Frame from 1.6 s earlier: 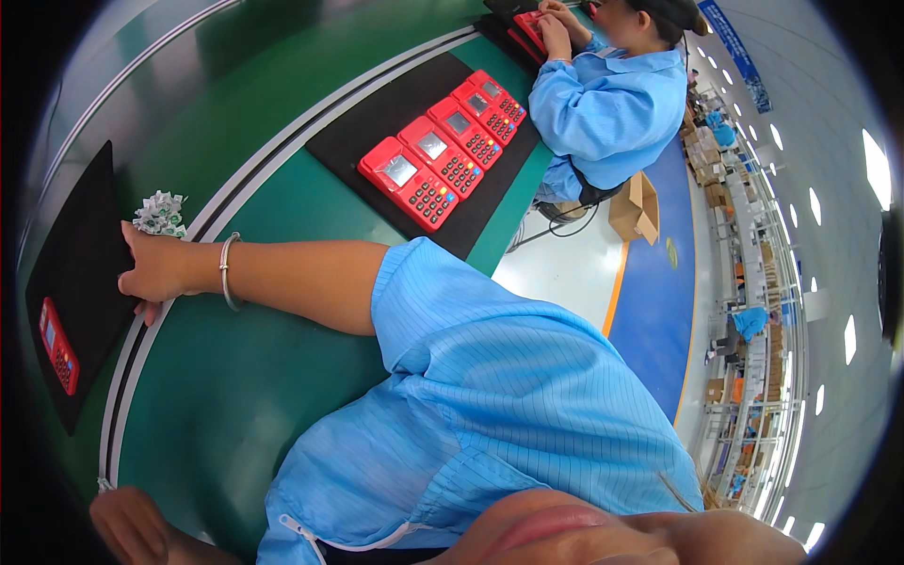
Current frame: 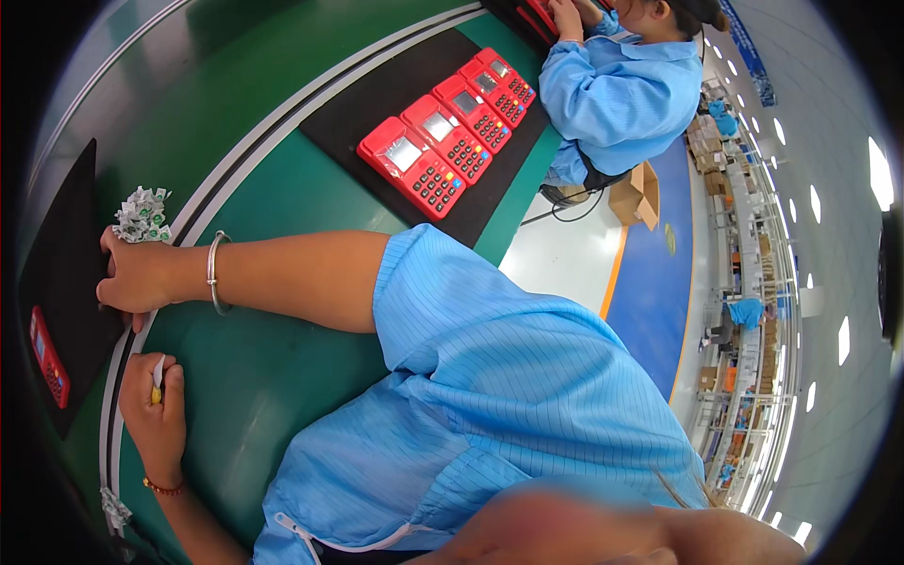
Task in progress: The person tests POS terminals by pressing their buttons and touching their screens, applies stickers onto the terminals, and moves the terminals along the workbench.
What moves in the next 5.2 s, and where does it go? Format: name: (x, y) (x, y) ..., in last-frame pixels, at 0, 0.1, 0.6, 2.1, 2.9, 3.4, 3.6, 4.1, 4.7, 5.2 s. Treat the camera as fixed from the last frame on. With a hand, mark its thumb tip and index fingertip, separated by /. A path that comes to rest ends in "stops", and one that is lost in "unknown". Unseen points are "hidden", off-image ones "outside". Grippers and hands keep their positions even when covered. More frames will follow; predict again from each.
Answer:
black foam mat: (65, 282) (65, 280) (65, 283) (73, 309) (67, 346) (69, 338) (72, 340) (215, 342) (237, 362) (237, 362)
red POS terminal: (49, 357) (49, 357) (49, 357) (49, 357) (49, 357) (49, 357) (74, 316) (310, 212) (314, 259) (314, 259)
red POS terminal: hidden hidden hidden hidden hidden hidden (46, 357) (240, 247) (265, 244) (265, 244)
red POS terminal: hidden hidden hidden hidden hidden hidden (52, 383) (239, 298) (291, 274) (279, 282)
red POS terminal: hidden hidden hidden hidden hidden hidden (49, 347) (200, 351) (249, 313) (228, 346)
small yellow-handled blade tool: (157, 381) (156, 381) (159, 381) hidden hidden hidden hidden (180, 441) hidden hidden
right hand: (111, 297)/(113, 257) (108, 296)/(113, 253) (111, 294)/(121, 225) (121, 250)/(115, 228) (112, 234)/(103, 215) (112, 234)/(108, 213) (119, 234)/(114, 213) (372, 215)/(349, 169) (390, 169)/(367, 131) (275, 409)/(176, 394)

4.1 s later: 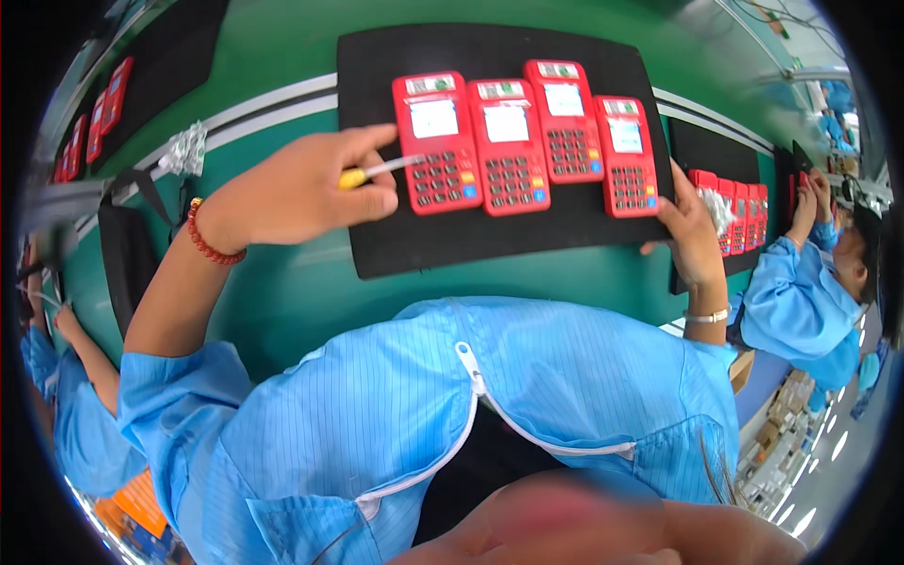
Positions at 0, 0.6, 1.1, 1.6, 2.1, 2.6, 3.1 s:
black foam mat: (501, 148) (500, 178) stops
red POS terminal: (626, 155) (639, 185) (639, 185) (645, 188) (651, 190) (656, 192) (625, 231)
red POS terminal: (564, 121) (600, 141) (600, 141) (600, 141) (601, 157) (615, 154) (615, 154)
red POS terminal: (507, 145) (554, 173) (552, 168) (550, 162) (558, 153) stops
red POS terminal: (435, 143) (491, 162) (468, 162) (488, 151) stops
red POS terminal: (116, 93) (134, 81) (145, 74) (135, 94) (406, 145) (407, 153) (407, 153)
small yellow-handled blade tool: (376, 169) hidden hidden hidden (384, 167) (353, 67) (299, 236)
left hand: (386, 190)/(397, 138) (142, 85)/(127, 94) (150, 85)/(128, 89) (153, 71)/(135, 90) (415, 187)/(372, 111) (398, 70)/(380, 41) (336, 232)/(312, 180)
right hand: (658, 200)/(657, 159) (687, 187)/(693, 153) (482, 235)/(434, 139) (548, 239)/(533, 108) (570, 231)/(575, 106) (671, 188)/(671, 131) (585, 305)/(626, 192)

